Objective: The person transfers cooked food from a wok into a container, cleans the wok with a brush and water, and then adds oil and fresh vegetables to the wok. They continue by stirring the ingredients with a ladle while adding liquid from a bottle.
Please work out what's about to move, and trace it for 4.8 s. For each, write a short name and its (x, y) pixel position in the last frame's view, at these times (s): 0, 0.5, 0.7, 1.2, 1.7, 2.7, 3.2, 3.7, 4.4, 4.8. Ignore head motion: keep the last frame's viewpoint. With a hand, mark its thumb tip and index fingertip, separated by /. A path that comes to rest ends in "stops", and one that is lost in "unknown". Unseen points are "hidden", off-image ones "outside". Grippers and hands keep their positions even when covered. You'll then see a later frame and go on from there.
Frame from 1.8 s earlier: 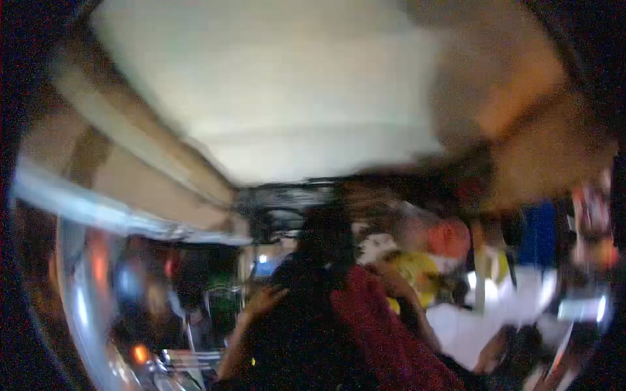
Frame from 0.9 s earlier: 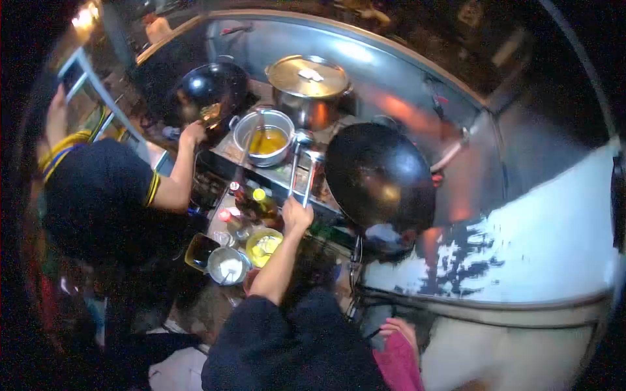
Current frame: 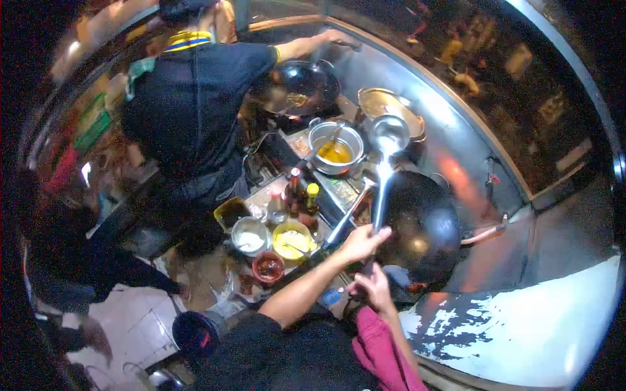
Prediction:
long-handled metal ladle: (382, 186) (355, 177) (343, 172) (365, 174) (433, 229) (364, 175) (384, 180) (431, 237) (415, 274) (409, 272)
wide yellow-green plastic bowl: outside outside outside outside outside outside outside (215, 371) (245, 299) (246, 309)
chopped mixed vegetables: outside outside outside outside outside outside outside (215, 372) (244, 296) (248, 304)
left hand: (382, 229)/(375, 235) (284, 343)/(282, 338) (281, 362)/(279, 353) (271, 346)/(273, 342) (276, 333)/(279, 330) (245, 362)/(242, 358) outside (241, 386)/(241, 383) (250, 327)/(252, 327) (254, 333)/(254, 330)
right hand: (361, 275)/(363, 263) (349, 192)/(349, 196) (340, 182)/(340, 186) (380, 177)/(373, 181) (435, 257)/(431, 260) (351, 199)/(352, 197) (370, 181)/(368, 194) (420, 243)/(417, 252) (417, 298)/(416, 298) (411, 287)/(412, 288)

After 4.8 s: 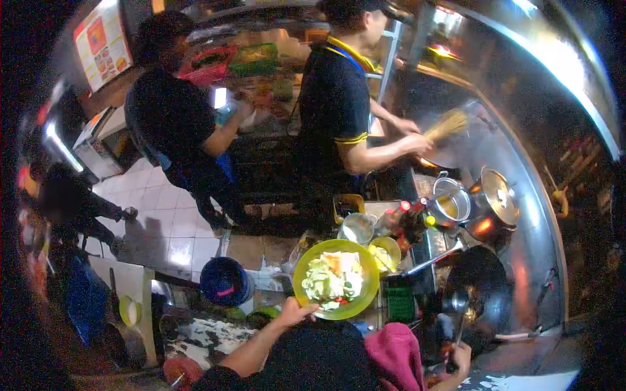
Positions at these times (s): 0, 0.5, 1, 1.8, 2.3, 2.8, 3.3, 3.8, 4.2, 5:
long-handled metal ladle: (460, 327) (466, 327) (475, 348) (464, 353) (499, 311) (479, 315) (496, 313) (475, 327) (484, 304) (480, 319)
wide yellow-green plastic bowl: (335, 280) (373, 281) (496, 296) (517, 281) (402, 278) (392, 308) (377, 347) (377, 347) hidden hidden
dark sauce bottle with yellow cap: (417, 228) (417, 228) (417, 228) (417, 228) (417, 228) (417, 228) (417, 228) (417, 228) (417, 228) (456, 220)
chopped mixed vegetables: (333, 279) (357, 279) (473, 286) (491, 302) (492, 291) (486, 289) (481, 293) (477, 295) (474, 291) (474, 289)
left hand: (318, 306)/(318, 304) (330, 304)/(328, 295) (439, 290)/(433, 293) (478, 275)/(488, 257) (319, 248)/(324, 241) (265, 295)/(264, 286) (271, 294)/(269, 284) (397, 261)/(397, 250) (437, 226)/(426, 208) (477, 257)/(475, 250)
right hand: (454, 341)/(454, 343) (454, 345)/(456, 343) (449, 369)/(460, 369) (433, 384)/(447, 378) (482, 321)/(486, 322) (468, 348)/(475, 340) (480, 322)/(486, 321) (462, 356)/(471, 347) (468, 329)/(478, 324) (462, 341)/(471, 338)

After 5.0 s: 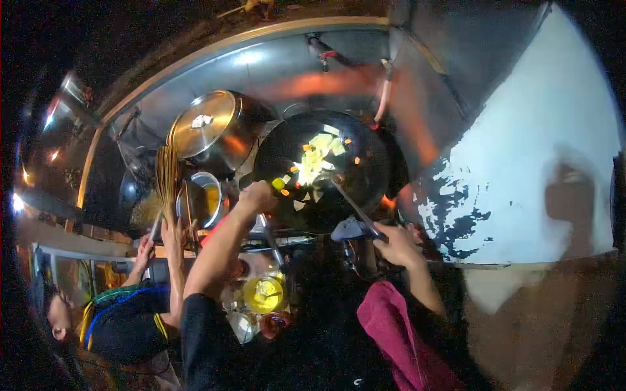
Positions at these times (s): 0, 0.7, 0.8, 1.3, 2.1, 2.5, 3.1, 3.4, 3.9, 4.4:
long-handled metal ladle: (354, 206) (404, 231) (401, 233) (389, 232) (363, 217) (373, 219) (387, 218) (389, 228) (387, 229) (377, 227)
dark sauce bottle with yellow cap: (227, 221) (225, 97) (235, 110) (223, 203) (244, 269) stops
dark glass bottle with red-orange label: (220, 268) (220, 268) (220, 268) (220, 268) (220, 268) (209, 264) (210, 212) (212, 141) (217, 110) (211, 203)
left hand: (271, 199)/(264, 196) (356, 131)/(354, 127) (340, 131)/(338, 127) (280, 190)/(272, 180) (229, 282)/(215, 276) (197, 250)/(198, 257) (265, 195)/(263, 190) (270, 157)/(267, 150) (303, 126)/(302, 121) (231, 167)/(225, 163)
right hand: (377, 241)/(377, 222) (424, 280)/(424, 261) (423, 281)/(424, 262) (423, 277)/(423, 257) (413, 252)/(408, 232) (418, 257)/(414, 237) (425, 266)/(426, 247) (424, 278)/(424, 258) (423, 280)/(421, 264) (418, 273)/(416, 254)

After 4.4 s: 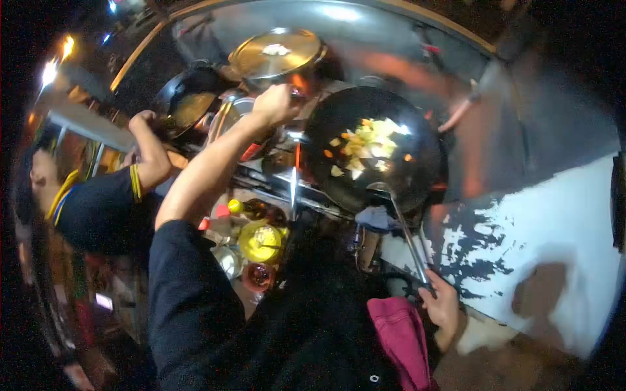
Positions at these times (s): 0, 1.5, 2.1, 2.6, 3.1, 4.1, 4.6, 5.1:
long-handled metal ladle: (406, 230) (378, 162) (400, 191) (420, 227) (408, 240) (371, 192) (409, 212) (399, 209)
dark glass bottle with red-orange label: (256, 130) (229, 204) stops
clear bottle with red cap: (223, 224) (223, 224) (195, 214) (257, 168) (270, 144) (205, 235) (208, 229) (210, 234)
chopped mixed vegetables: (368, 146) (362, 148) (352, 166) (379, 166) (379, 166) (361, 159) stops
left hand: (296, 104)/(291, 97) (213, 227)/(196, 236) (183, 207)/(174, 205) (315, 186)/(313, 172) (339, 150)/(332, 137) (196, 221)/(190, 223) (200, 212)/(199, 216) (206, 217)/(202, 219)
right hand: (423, 292)/(428, 273) (389, 202)/(394, 187) (420, 250)/(423, 228) (425, 285)/(431, 268) (423, 293)/(429, 275) (399, 241)/(401, 221) (434, 275)/(440, 252) (427, 271)/(432, 249)

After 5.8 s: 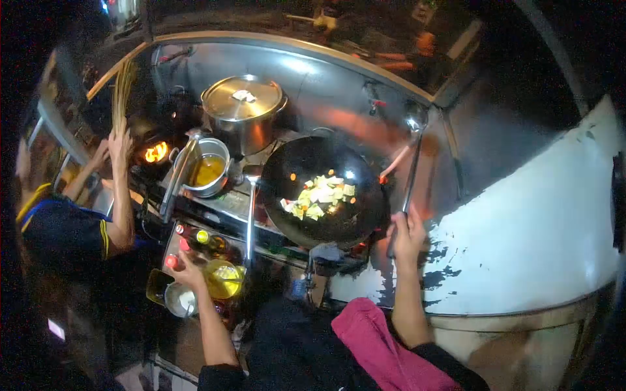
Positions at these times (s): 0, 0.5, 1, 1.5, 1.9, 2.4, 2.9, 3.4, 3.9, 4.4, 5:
long-handled metal ladle: (410, 178) (388, 177) (406, 175) (403, 168) (392, 159) (379, 157) (377, 153) (383, 150) (383, 150) (393, 154) (352, 206)
left hand: (180, 251)/(169, 258) (212, 284)/(192, 284) (240, 285)/(227, 280) (248, 283)/(237, 277) (249, 283)/(239, 276) (245, 283)/(236, 278) (246, 282)/(237, 276) (247, 280)/(240, 275) (249, 279)/(242, 274) (250, 276)/(242, 271) (271, 273)/(269, 271)
right hand: (399, 215)/(410, 202) (384, 215)/(392, 202) (395, 201)/(401, 190) (393, 202)/(400, 189) (382, 199)/(393, 184) (373, 192)/(383, 179) (372, 190)/(382, 176) (377, 188)/(387, 174) (377, 190)/(386, 176) (384, 191)/(392, 177) (350, 233)/(355, 225)

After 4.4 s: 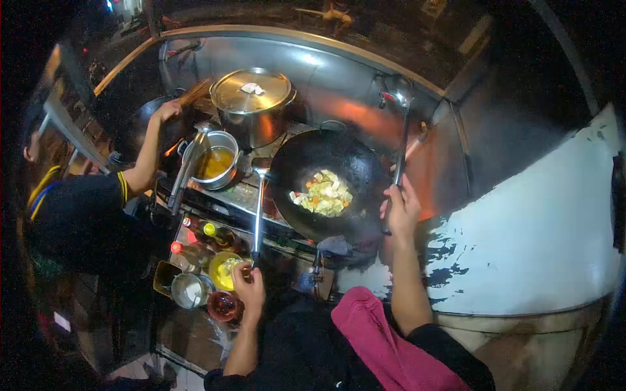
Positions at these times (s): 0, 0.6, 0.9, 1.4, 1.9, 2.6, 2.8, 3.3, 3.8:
long-handled metal ladle: (402, 149) (361, 200) (327, 211) (345, 198) (368, 231) (345, 213) (358, 232) (354, 244) (318, 294)
small grey-blue cloth: (334, 244) (334, 244) (334, 244) (333, 244) (309, 234) (323, 241) stops
chopped mixed vegetables: (323, 194) (324, 193) (323, 197) (333, 183) (324, 192) stops
left hand: (256, 269)/(249, 264) (278, 266)/(276, 264) (328, 257)/(330, 268) (332, 240)/(332, 255) (312, 231)/(309, 245) (326, 241)/(328, 257) (321, 264)/(321, 273) (279, 349)/(268, 342) (236, 351)/(233, 347)
right hand: (393, 186)/(401, 172) (358, 228)/(363, 220) (349, 244)/(351, 229) (355, 236)/(357, 222) (388, 266)/(387, 248) (357, 247)/(360, 234) (366, 269)/(371, 255) (359, 277)/(367, 259) (214, 319)/(216, 312)

